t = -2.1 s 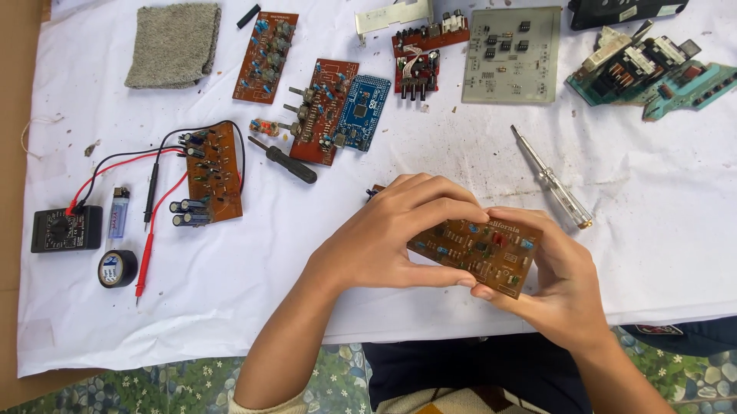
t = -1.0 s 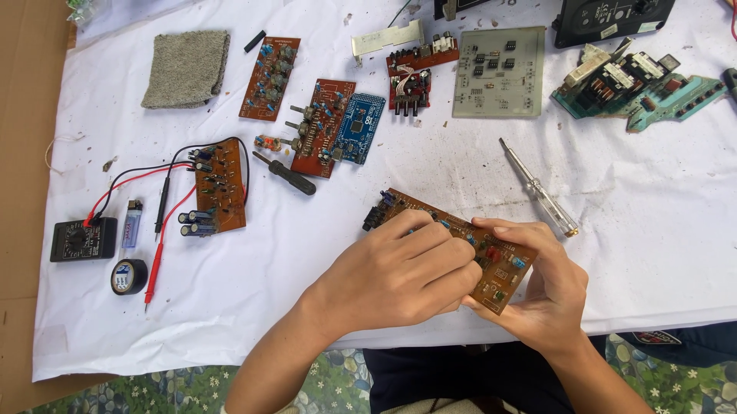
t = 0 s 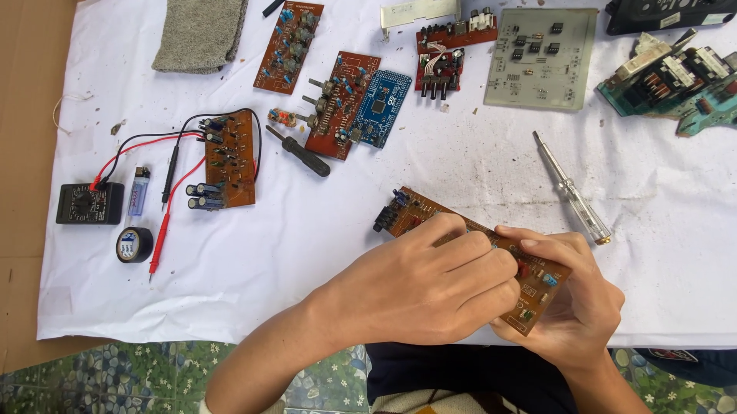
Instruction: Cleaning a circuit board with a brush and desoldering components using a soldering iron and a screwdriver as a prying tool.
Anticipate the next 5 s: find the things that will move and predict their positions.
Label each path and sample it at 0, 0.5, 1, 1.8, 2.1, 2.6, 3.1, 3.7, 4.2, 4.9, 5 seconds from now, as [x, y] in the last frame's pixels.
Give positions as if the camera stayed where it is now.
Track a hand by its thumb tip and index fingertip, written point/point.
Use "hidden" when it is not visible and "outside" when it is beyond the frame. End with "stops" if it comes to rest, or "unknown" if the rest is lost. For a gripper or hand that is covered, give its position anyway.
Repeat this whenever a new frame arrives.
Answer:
long brown circuit board: [473, 258] [475, 260] [479, 264] [480, 267] [485, 266] [486, 265] [484, 268] [484, 272] [495, 274] [493, 281] [493, 281]
left hand: [501, 278]/[492, 284] [501, 287]/[491, 288] [500, 292]/[490, 294] [508, 271]/[495, 281] [505, 279]/[500, 281] [511, 279]/[496, 284] [512, 282]/[501, 274] [517, 288]/[508, 278] [504, 279]/[506, 273] [515, 302]/[512, 296] [516, 304]/[508, 293]
right hand: [478, 308]/[526, 245] [480, 308]/[529, 245] [486, 310]/[535, 246] [490, 311]/[536, 245] [494, 305]/[543, 239] [496, 306]/[544, 240] [499, 309]/[543, 239] [504, 312]/[544, 243] [500, 315]/[546, 248] [494, 320]/[538, 249] [494, 320]/[537, 251]

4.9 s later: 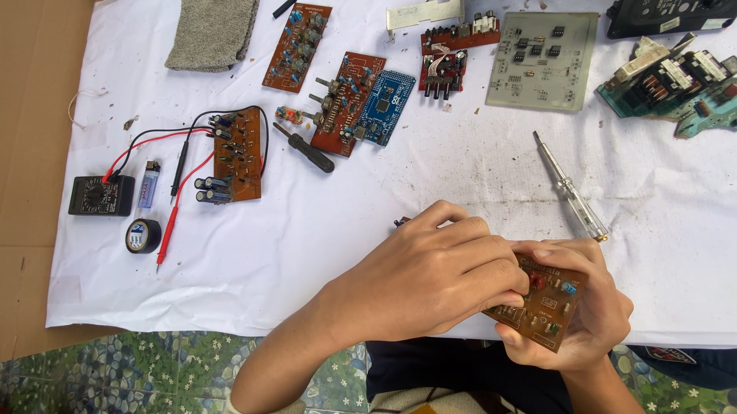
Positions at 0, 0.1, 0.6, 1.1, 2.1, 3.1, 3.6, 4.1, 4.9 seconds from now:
left hand: [515, 298]/[513, 293] [516, 301]/[509, 290] [517, 309]/[512, 299] [519, 312]/[513, 306] [501, 318]/[494, 306] [512, 307]/[507, 302] [521, 316]/[514, 301] [520, 320]/[506, 310] [520, 316]/[517, 308]
right hand: [496, 319]/[541, 249] [496, 319]/[539, 250] [494, 321]/[538, 254] [494, 322]/[539, 254] [495, 321]/[543, 254] [503, 323]/[550, 255] [502, 324]/[552, 258] [504, 324]/[553, 258] [514, 327]/[554, 256]

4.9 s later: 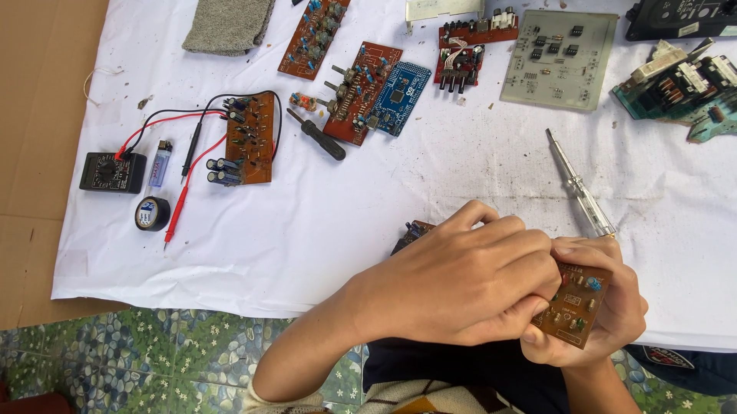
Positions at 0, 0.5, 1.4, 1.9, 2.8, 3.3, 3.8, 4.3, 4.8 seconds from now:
long brown circuit board: [507, 281] [509, 281] [511, 281] [510, 283] [517, 285] [533, 298] [527, 299] [510, 298] [513, 297]
left hand: [536, 299]/[533, 293] [529, 306]/[526, 303] [534, 305]/[534, 302] [533, 310]/[534, 306] [524, 316]/[529, 313] [557, 335]/[554, 327] [555, 337]/[544, 330] [541, 334]/[528, 333] [546, 341]/[539, 343]
right hand: [524, 317]/[568, 250] [520, 315]/[569, 252] [519, 317]/[572, 258] [529, 302]/[574, 260] [520, 320]/[576, 260] [531, 297]/[586, 261] [520, 318]/[579, 255] [507, 309]/[560, 259] [526, 306]/[581, 259]

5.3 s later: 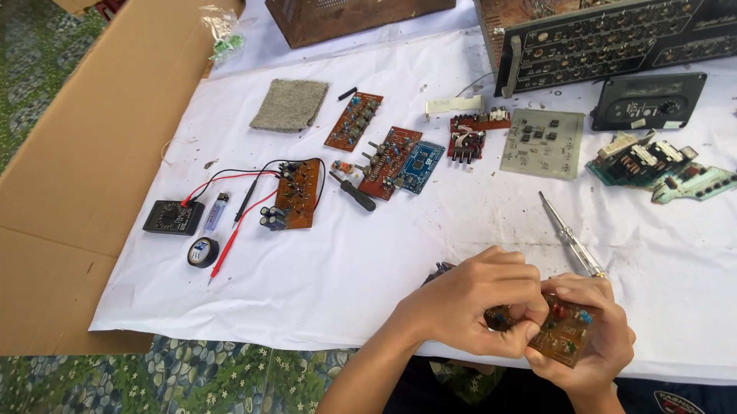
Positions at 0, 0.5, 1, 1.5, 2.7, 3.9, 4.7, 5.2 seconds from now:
long brown circuit board: [516, 312] [521, 311] [524, 317] [525, 316] [529, 312] stops
left hand: [527, 326]/[524, 325] [530, 330]/[529, 328] [538, 333]/[536, 336] [531, 333]/[529, 333] [540, 329]/[539, 330] [548, 328]/[547, 331] [555, 332]/[552, 332] [555, 324]/[559, 321]
right hand: [524, 340]/[565, 291] [527, 343]/[569, 291] [531, 348]/[567, 298] [529, 347]/[568, 296] [530, 344]/[569, 293] [538, 334]/[573, 296] [544, 350]/[583, 296] [541, 348]/[582, 299]

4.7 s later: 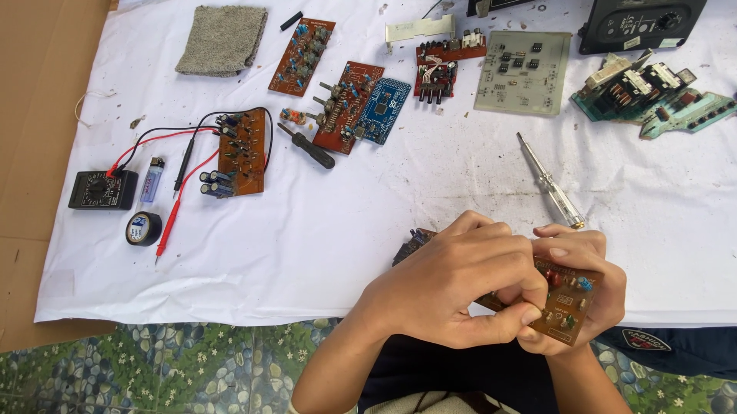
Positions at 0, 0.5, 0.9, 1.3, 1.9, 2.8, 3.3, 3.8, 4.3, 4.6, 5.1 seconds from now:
long brown circuit board: [504, 284] [502, 285] [503, 285] [506, 280] [510, 281] [517, 287] [520, 289] [523, 286] [519, 288] [522, 285] [522, 281]
left hand: [526, 311]/[522, 310] [526, 299]/[531, 296] [520, 293]/[515, 295] [537, 303]/[535, 296] [516, 299]/[514, 299] [545, 299]/[542, 301] [535, 309]/[529, 309] [528, 306]/[525, 303] [539, 296]/[533, 293] [535, 306]/[530, 307] [529, 301]/[524, 303]
right hand: [516, 321]/[559, 256] [512, 319]/[558, 260] [511, 313]/[559, 261] [519, 319]/[565, 253] [520, 318]/[571, 256] [530, 320]/[578, 263] [530, 323]/[578, 264] [533, 314]/[584, 263] [526, 323]/[577, 267] [529, 319]/[579, 261] [529, 317]/[583, 264]

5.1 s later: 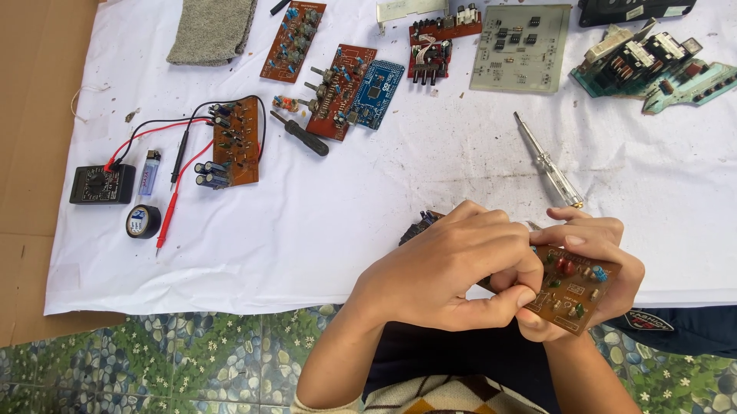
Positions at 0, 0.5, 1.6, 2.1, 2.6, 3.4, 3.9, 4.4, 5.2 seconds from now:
long brown circuit board: [515, 270] [511, 259] [440, 226] [439, 225] [448, 233] [494, 235] [493, 238] [440, 236] [388, 232]
left hand: [521, 292]/[516, 294] [515, 272]/[512, 274] [423, 248]/[414, 246] [427, 245]/[422, 240] [431, 241]/[431, 242] [490, 250]/[485, 250] [489, 256]/[483, 254] [431, 265]/[424, 262] [371, 253]/[365, 253]
right hand: [524, 306]/[581, 249] [488, 283]/[545, 226] [419, 260]/[446, 182] [421, 257]/[447, 185] [429, 270]/[455, 198] [497, 281]/[548, 186] [500, 277]/[552, 183] [452, 281]/[486, 183] [384, 284]/[405, 183]

